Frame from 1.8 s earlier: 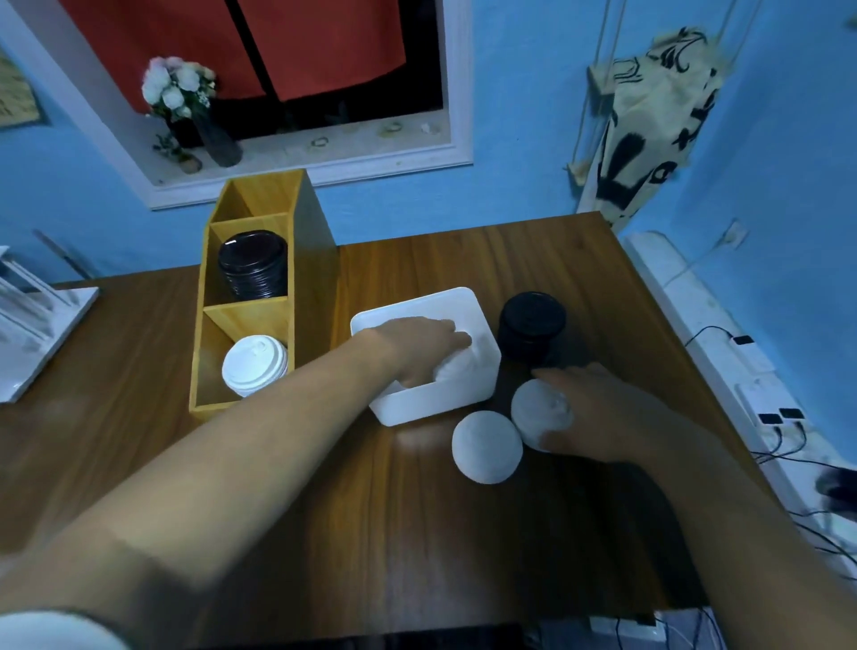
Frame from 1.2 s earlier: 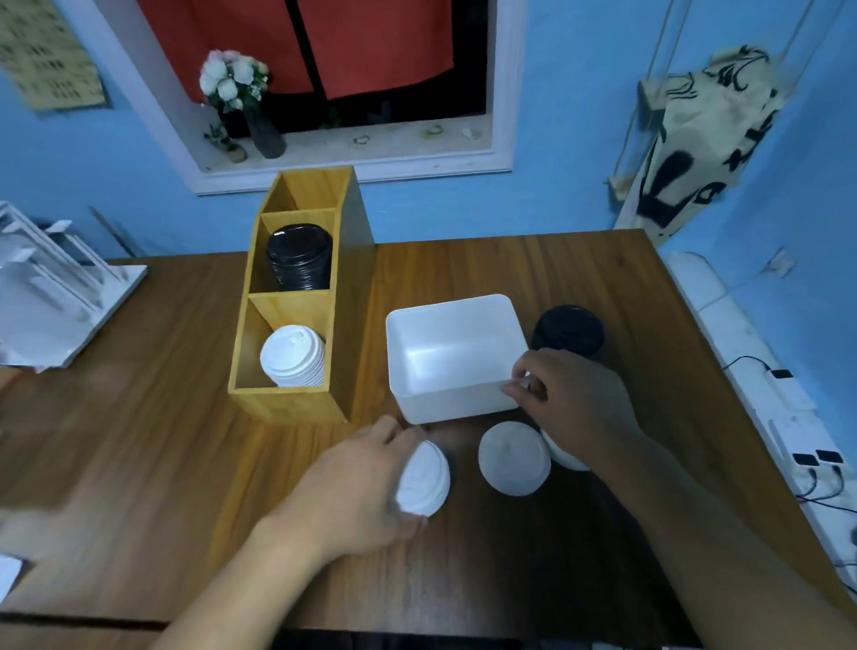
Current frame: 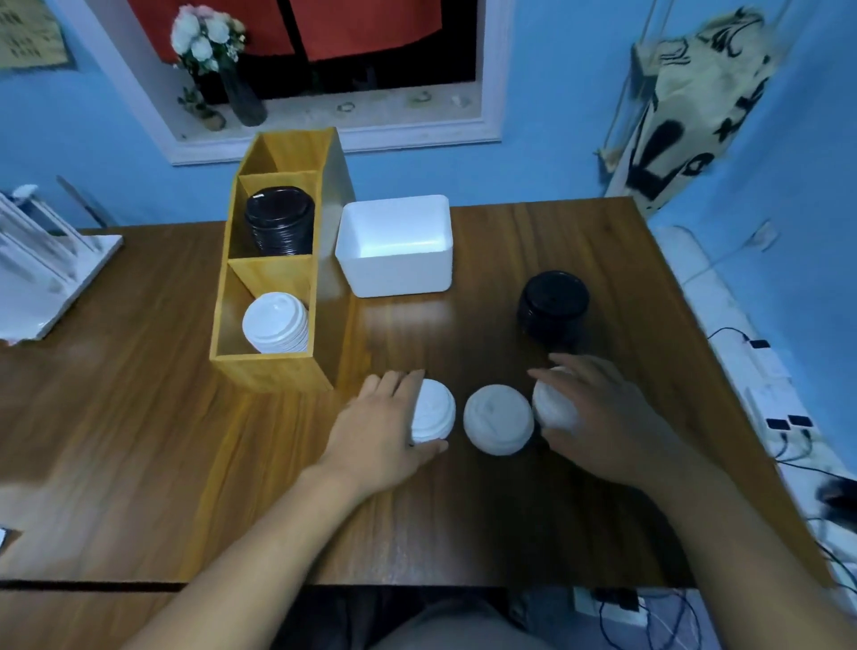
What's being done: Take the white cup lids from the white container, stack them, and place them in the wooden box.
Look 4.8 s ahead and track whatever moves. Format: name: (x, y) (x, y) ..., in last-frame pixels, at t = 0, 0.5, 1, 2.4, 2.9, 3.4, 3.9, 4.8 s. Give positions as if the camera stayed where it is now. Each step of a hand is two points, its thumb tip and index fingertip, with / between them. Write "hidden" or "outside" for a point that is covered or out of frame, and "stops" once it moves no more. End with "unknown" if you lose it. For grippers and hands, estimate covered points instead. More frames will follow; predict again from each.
stack of translucent white cup lids: (557, 402) (543, 401) (538, 367) (485, 414) (485, 405) (489, 379) (436, 386) (448, 377)
stack of white cup lids: (428, 410) (426, 407) (434, 381) (440, 401) (442, 401) (431, 401) (414, 403) hidden
left hand: (447, 440)/(420, 365) (566, 465)/(542, 349) (480, 418)/(426, 338) (450, 435)/(452, 374) (458, 425)/(455, 377) (447, 437)/(412, 366) (440, 434)/(401, 355) (453, 384)/(435, 342)
right hand: (540, 431)/(532, 365) (531, 413)/(542, 347) (508, 378)/(530, 327) (465, 451)/(473, 383) (463, 438)/(473, 371) (471, 408)/(487, 335) (421, 418)/(433, 341) (438, 378)/(437, 343)

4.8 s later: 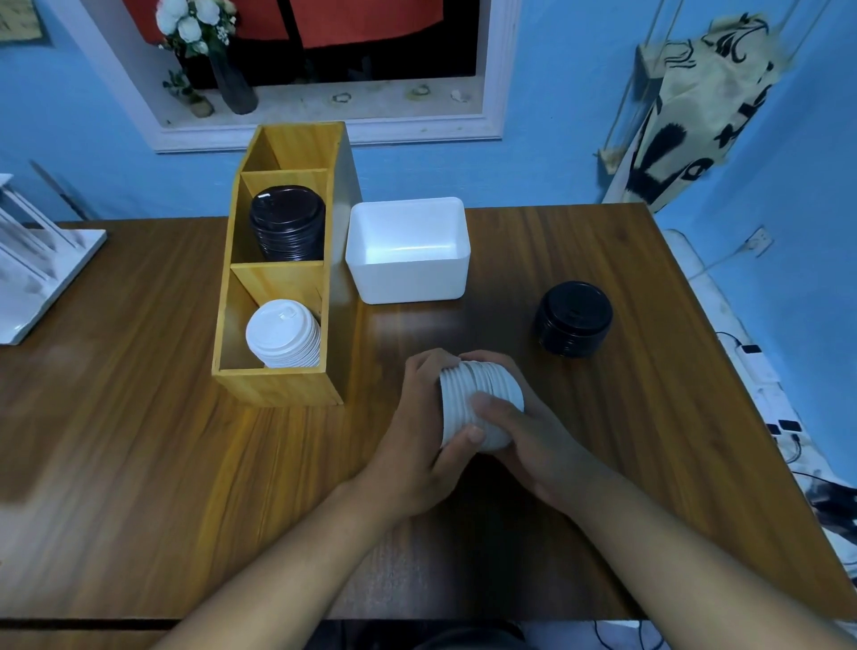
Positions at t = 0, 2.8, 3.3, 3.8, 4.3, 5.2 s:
stack of translucent white cup lids: (482, 403) (351, 321) (265, 318) (274, 316) (264, 314) (268, 312)
stack of black cup lids: (573, 318) (573, 318) (573, 318) (573, 318) (573, 318) (539, 326)
left hand: (487, 411)/(462, 361) (336, 397)/(308, 340) (301, 445)/(298, 425) (298, 447)/(296, 426) (318, 446)/(316, 420) (431, 418)/(435, 393)
right hand: (467, 401)/(460, 361) (317, 351)/(340, 278) (243, 345)/(238, 285) (262, 343)/(251, 286) (265, 339)/(251, 269) (515, 360)/(530, 295)

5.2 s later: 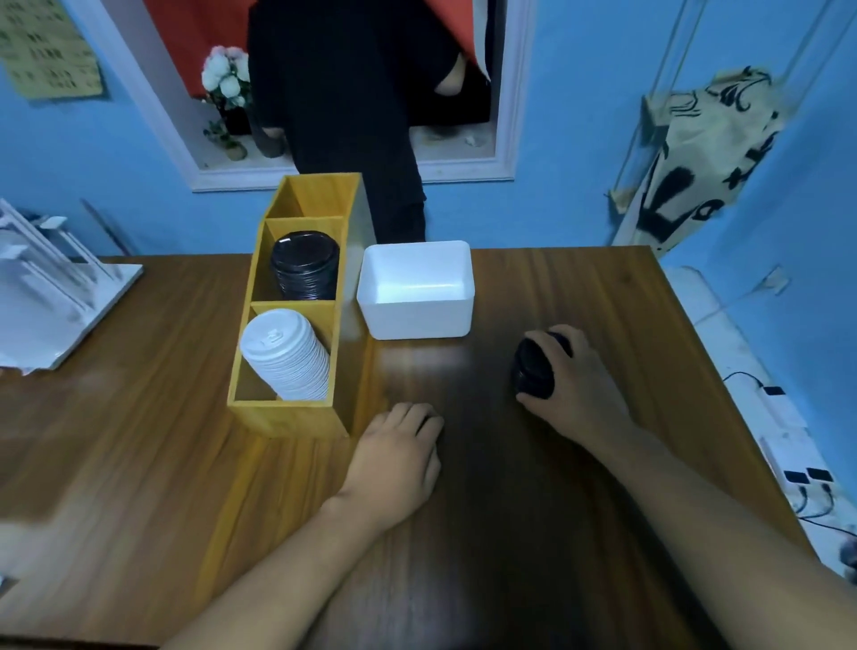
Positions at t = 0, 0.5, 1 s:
stack of black cup lids: (541, 366) (310, 242) (273, 237)
left hand: (432, 454)/(437, 429) (331, 420)/(332, 395) (279, 374)/(231, 325)
right hand: (516, 399)/(531, 335) (302, 283)/(309, 204) (265, 262)/(265, 201)

